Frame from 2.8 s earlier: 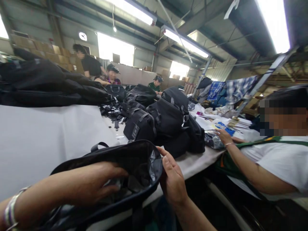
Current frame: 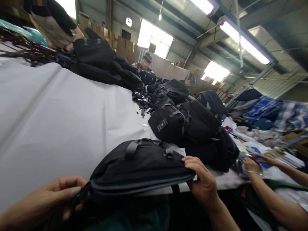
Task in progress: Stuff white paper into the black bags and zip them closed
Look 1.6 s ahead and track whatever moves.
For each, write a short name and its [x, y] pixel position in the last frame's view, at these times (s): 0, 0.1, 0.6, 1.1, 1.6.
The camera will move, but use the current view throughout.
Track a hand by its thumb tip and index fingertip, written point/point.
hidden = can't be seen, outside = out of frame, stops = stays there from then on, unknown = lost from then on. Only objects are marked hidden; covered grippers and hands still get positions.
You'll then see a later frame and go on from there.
black zippered bag: [142, 168] [141, 165] [139, 157] [145, 155] [148, 154]
left hand: [87, 183]/[86, 194] [90, 181]/[91, 185] [104, 164]/[103, 163] [100, 167]/[99, 165] [109, 168]/[106, 187]
right hand: [185, 170]/[184, 171] [185, 157]/[185, 155] [135, 171]/[129, 160] [105, 178]/[101, 177] [112, 171]/[112, 180]

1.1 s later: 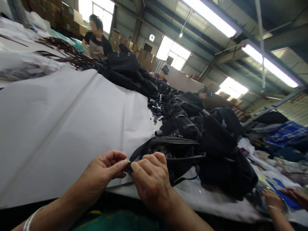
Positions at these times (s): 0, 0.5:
left hand: [130, 161]/[125, 159] [140, 162]/[132, 179]
right hand: [134, 170]/[131, 169] [141, 166]/[140, 173]

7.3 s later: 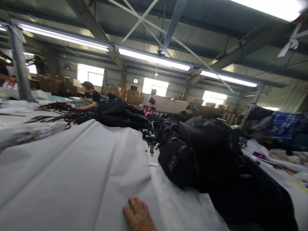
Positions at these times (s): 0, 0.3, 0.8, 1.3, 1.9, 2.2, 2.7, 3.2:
large white paper sheet: [82, 180] [82, 180] [82, 180] [89, 176] [84, 180] [80, 184] [78, 186] [78, 189]
right hand: outside/[123, 207] [126, 230]/[125, 211] [167, 212]/[162, 207] [173, 210]/[168, 208] [171, 214]/[167, 213] [171, 209]/[167, 207] [151, 209]/[148, 209] [160, 218]/[161, 225]

